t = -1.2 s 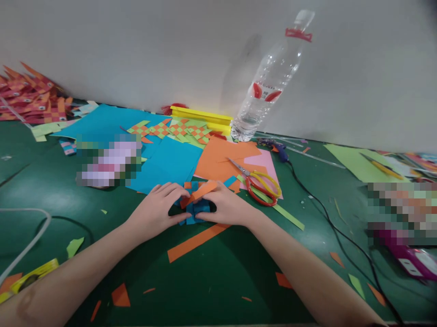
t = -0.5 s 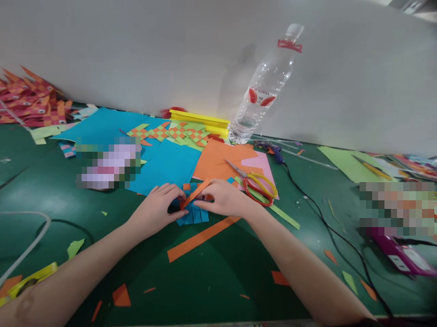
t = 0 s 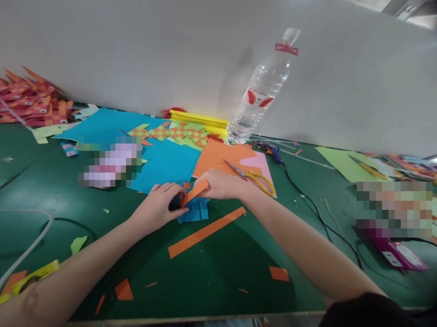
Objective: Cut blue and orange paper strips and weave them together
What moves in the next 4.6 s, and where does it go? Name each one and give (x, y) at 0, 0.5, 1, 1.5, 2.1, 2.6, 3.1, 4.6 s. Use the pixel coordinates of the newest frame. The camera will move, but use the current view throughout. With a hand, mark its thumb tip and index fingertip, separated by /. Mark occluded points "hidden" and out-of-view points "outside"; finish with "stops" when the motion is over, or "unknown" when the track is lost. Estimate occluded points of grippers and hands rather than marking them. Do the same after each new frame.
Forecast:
orange paper strip: (195, 192) (195, 192) (197, 195) (198, 195) (201, 200) (202, 198) (203, 199) (206, 202)
left hand: (186, 208)/(184, 199) (186, 208)/(186, 196) (186, 209)/(184, 202) (187, 208)/(189, 198) (189, 212)/(190, 208) (187, 208)/(187, 192) (186, 209)/(188, 188) (191, 210)/(194, 199)
right hand: (193, 197)/(198, 200) (192, 202)/(196, 202) (194, 193)/(188, 186) (191, 190)/(185, 186) (191, 189)/(185, 185) (201, 185)/(195, 178) (214, 205)/(206, 197) (212, 205)/(207, 199)

